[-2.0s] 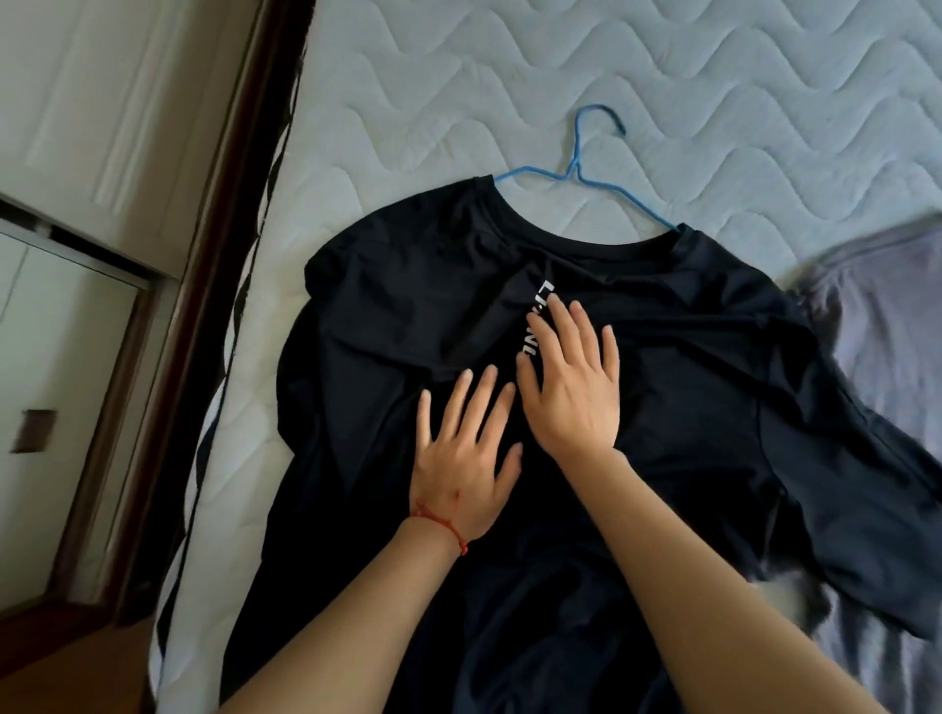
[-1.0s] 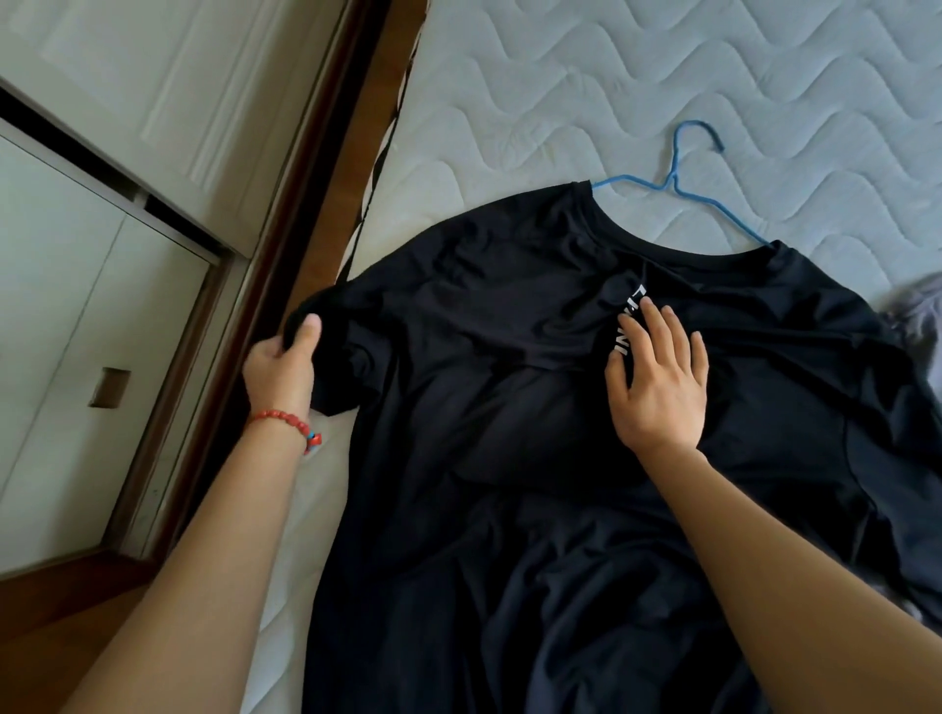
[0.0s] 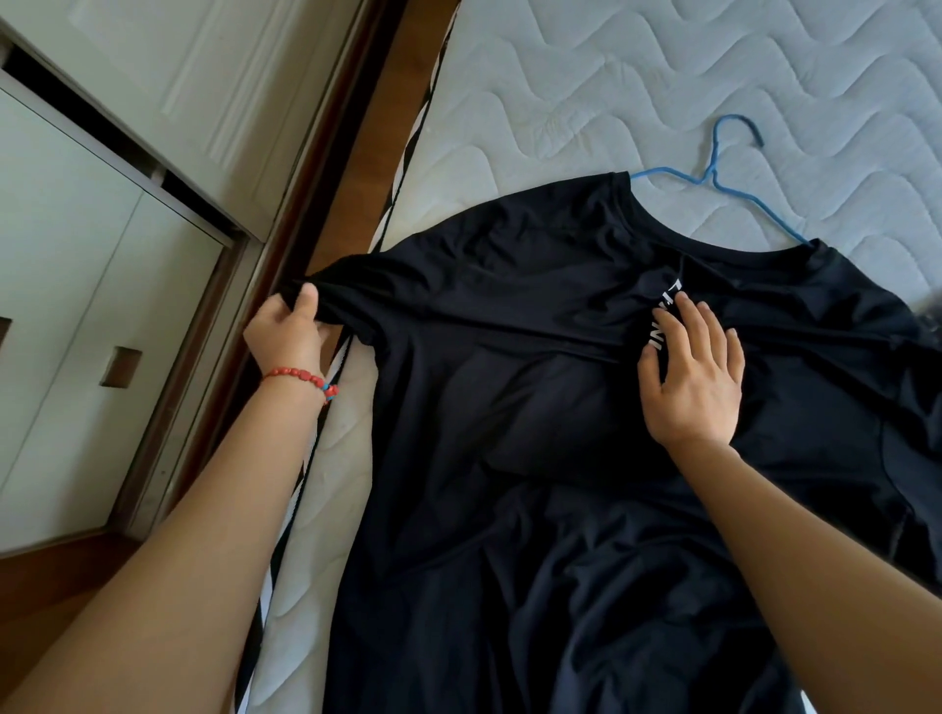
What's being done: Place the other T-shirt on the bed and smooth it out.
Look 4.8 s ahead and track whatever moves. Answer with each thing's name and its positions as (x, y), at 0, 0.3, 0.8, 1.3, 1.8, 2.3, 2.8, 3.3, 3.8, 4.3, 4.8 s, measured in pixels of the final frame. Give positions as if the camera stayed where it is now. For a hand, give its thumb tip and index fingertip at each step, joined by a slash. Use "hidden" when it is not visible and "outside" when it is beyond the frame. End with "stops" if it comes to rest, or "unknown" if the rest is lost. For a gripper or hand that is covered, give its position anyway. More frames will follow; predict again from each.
black T-shirt on blue hanger: (611, 515) (609, 510) (605, 510) (605, 506) (595, 514) (578, 555) (592, 591) (611, 638) (610, 634) (640, 687) (595, 558)
left hand: (313, 289)/(323, 291) (280, 289)/(292, 301) (299, 325)/(299, 315) (332, 243)/(325, 245) (473, 434)/(459, 386) (423, 571)/(405, 507) (381, 694)/(363, 713) outside outside (516, 620)/(501, 561) (610, 272)/(601, 232)
right hand: (651, 345)/(661, 312) (651, 346)/(661, 313) (650, 346)/(662, 312) (651, 346)/(661, 313) (644, 353)/(660, 312) (744, 676)/(778, 631) outside outside outside outside (823, 512)/(843, 476)

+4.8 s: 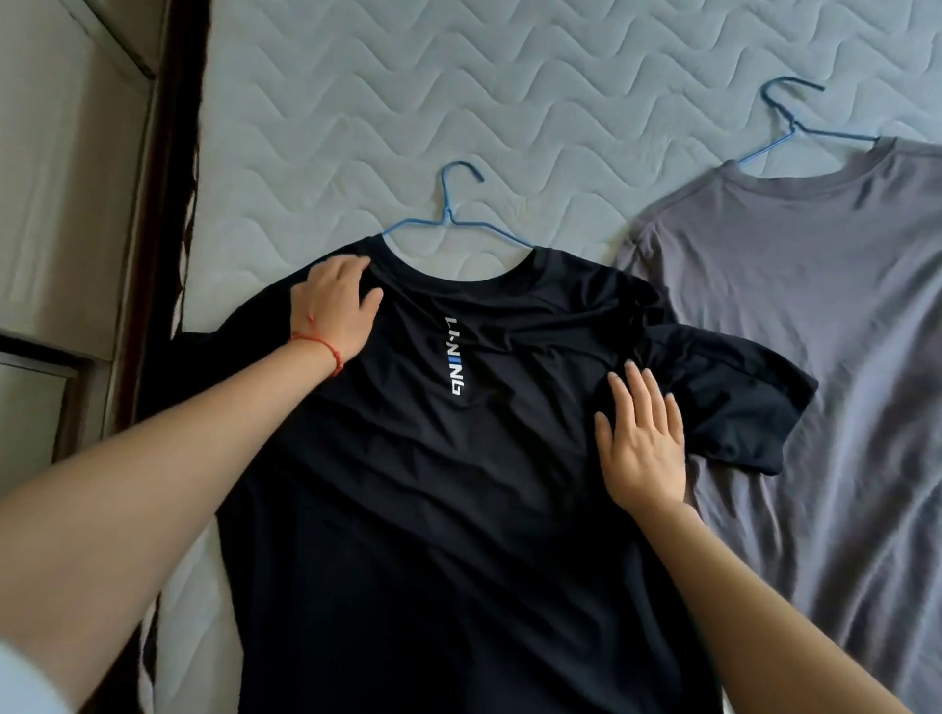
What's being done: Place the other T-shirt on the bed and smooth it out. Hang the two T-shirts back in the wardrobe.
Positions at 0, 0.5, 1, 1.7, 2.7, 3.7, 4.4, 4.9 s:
black T-shirt on blue hanger: (449, 523) (446, 493) (517, 496) (546, 446) (599, 597) hidden hidden hidden
gray T-shirt on blue hanger: (839, 427) (839, 427) (839, 427) (731, 379) (867, 364) hidden hidden hidden
left hand: (375, 285)/(361, 255) (401, 228)/(394, 252) (457, 199)/(448, 236) (483, 165)/(471, 205) (493, 138)/(497, 221) unknown
right hand: (600, 412)/(615, 379) (605, 410)/(614, 377) (690, 327)/(675, 309) (707, 166)/(733, 178) outside unknown

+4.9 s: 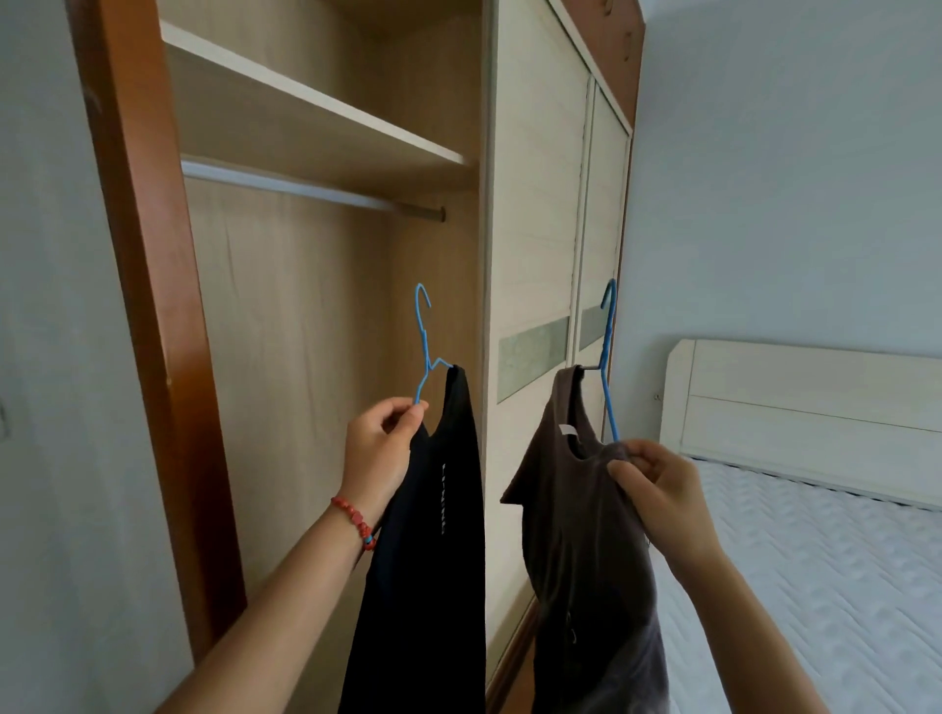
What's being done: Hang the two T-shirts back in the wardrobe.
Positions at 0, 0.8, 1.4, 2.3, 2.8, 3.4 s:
black T-shirt on blue hanger: (424, 581) (399, 438) (406, 369) (396, 304) (379, 308) (367, 320)
gray T-shirt on blue hanger: (589, 581) (473, 410) (458, 335) (446, 279) (437, 285) (437, 300)
left hand: (418, 399)/(430, 403) (396, 329)/(400, 333) (402, 278)/(404, 279) (385, 230)/(382, 231) (375, 233)/(376, 235) (366, 239)/(367, 240)
right hand: (609, 463)/(599, 456) (505, 375)/(496, 373) (476, 315)/(470, 316) (426, 250)/(422, 250) (413, 257)/(409, 259) (424, 262)/(426, 256)

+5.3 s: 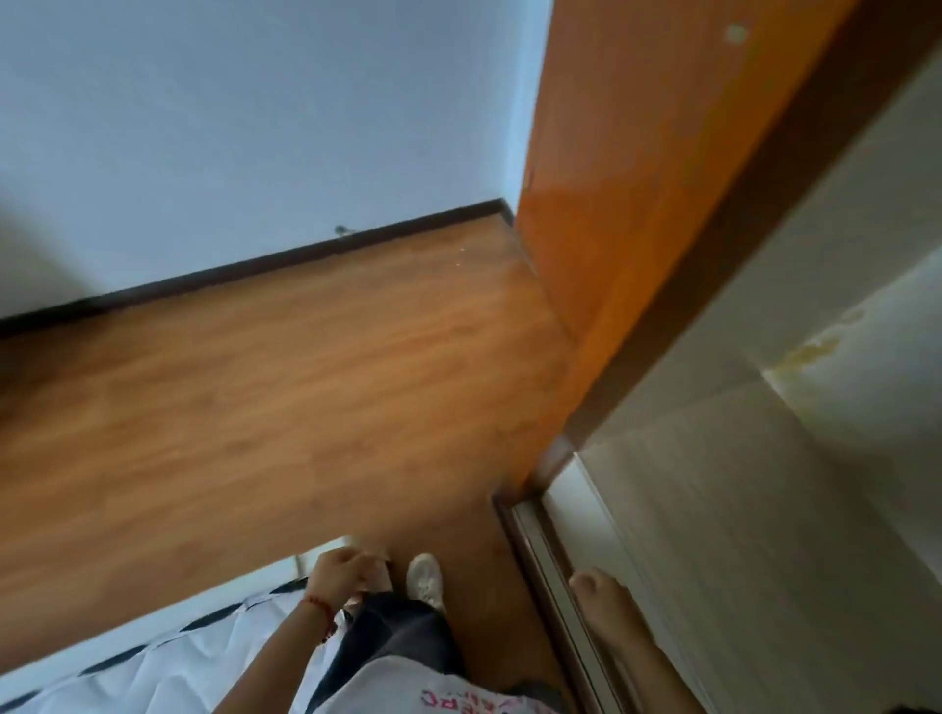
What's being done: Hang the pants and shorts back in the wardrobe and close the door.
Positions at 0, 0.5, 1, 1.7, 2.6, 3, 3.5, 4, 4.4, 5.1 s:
left hand: (367, 561)/(374, 572) (290, 480)/(295, 483) (213, 426)/(222, 427) outside outside outside outside outside outside outside
right hand: (574, 574)/(566, 587) (446, 441)/(447, 459) (347, 296)/(354, 307) (88, 312)/(99, 322) outside outside outside outside unknown

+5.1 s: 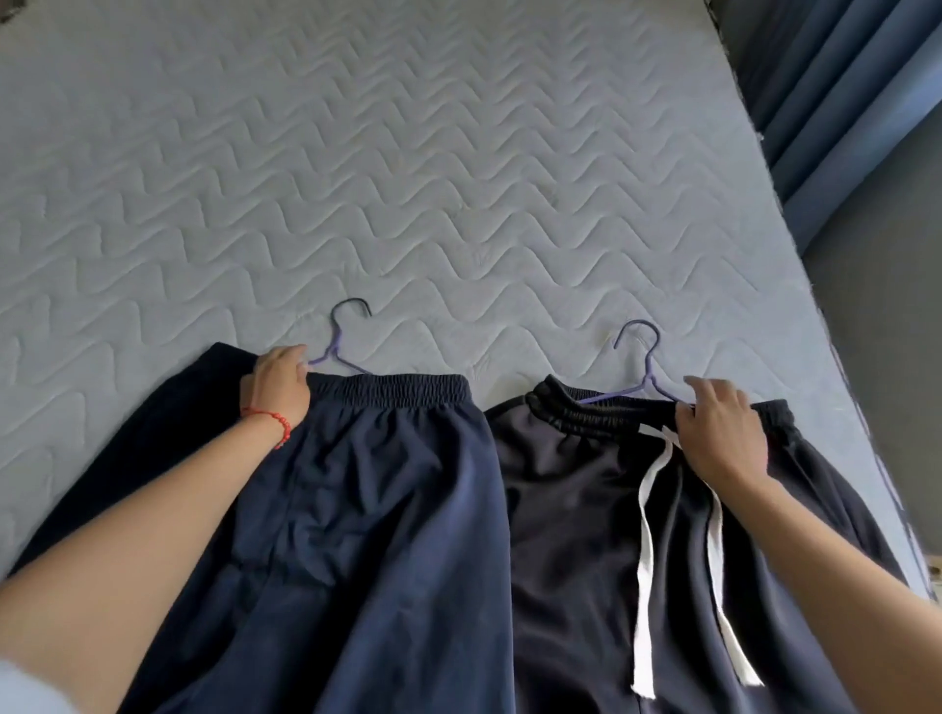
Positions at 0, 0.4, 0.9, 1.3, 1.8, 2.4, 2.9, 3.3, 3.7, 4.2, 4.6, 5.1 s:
navy shorts on purple hanger: (316, 545) (320, 540) (303, 559) (223, 571) outside hidden hidden hidden hidden hidden hidden hidden
black drawstring pants on purple hanger: (670, 567) (668, 563) (682, 557) (711, 534) (743, 606) hidden hidden hidden hidden hidden hidden hidden
left hand: (300, 365)/(302, 351) (322, 367)/(320, 367) (266, 344)/(262, 353) outside/(24, 297) unknown
right hand: (688, 403)/(690, 387) (667, 406)/(673, 406) (711, 395)/(701, 399) (799, 327)/(788, 338) unknown

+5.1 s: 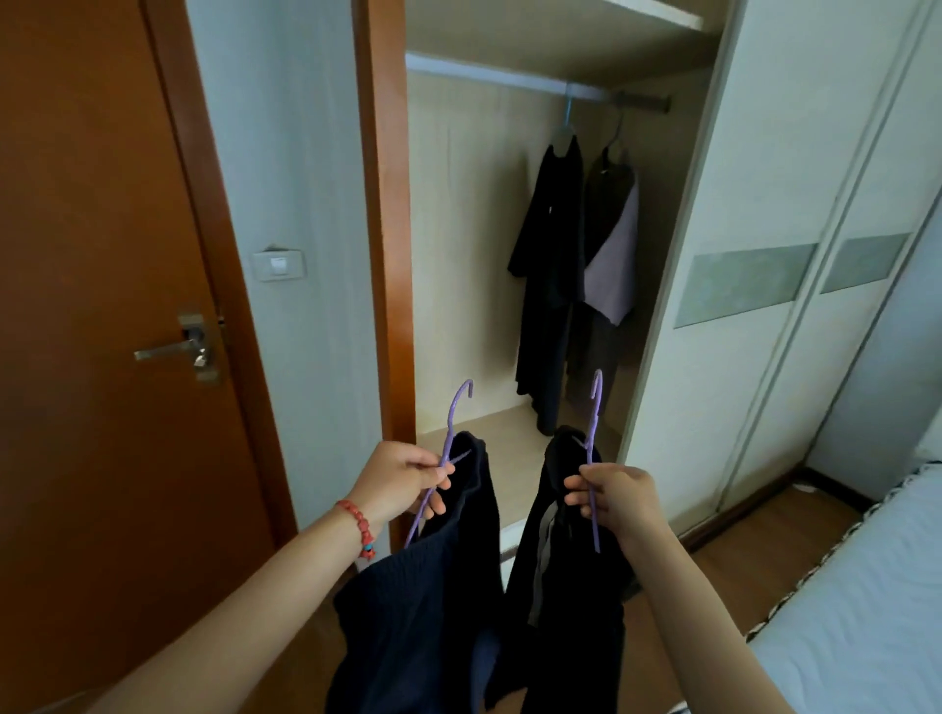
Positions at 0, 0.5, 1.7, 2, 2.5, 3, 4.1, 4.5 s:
black T-shirt on blue hanger: (549, 280) (549, 280) (549, 280) (549, 280) (549, 280) (549, 280) (549, 280) (547, 237)
navy shorts on purple hanger: (419, 611) (493, 457) (507, 335) (488, 298) (436, 242) (424, 193) (417, 203) (429, 205)
black drawstring pants on purple hanger: (567, 604) (567, 453) (589, 311) (564, 285) (507, 232) (479, 194) (487, 207) (479, 209)
left hand: (443, 469)/(454, 473) (503, 351)/(508, 350) (506, 253)/(511, 250) (486, 212)/(494, 210) (436, 155)/(444, 154) (411, 86)/(424, 91) (415, 87)/(402, 93) (497, 118)/(476, 123)
right hand: (584, 471)/(575, 470) (585, 368)/(580, 370) (568, 268)/(569, 267) (537, 227)/(537, 226) (483, 157)/(488, 160) (470, 91)/(473, 93) (483, 115)/(482, 123) (576, 109)/(576, 112)

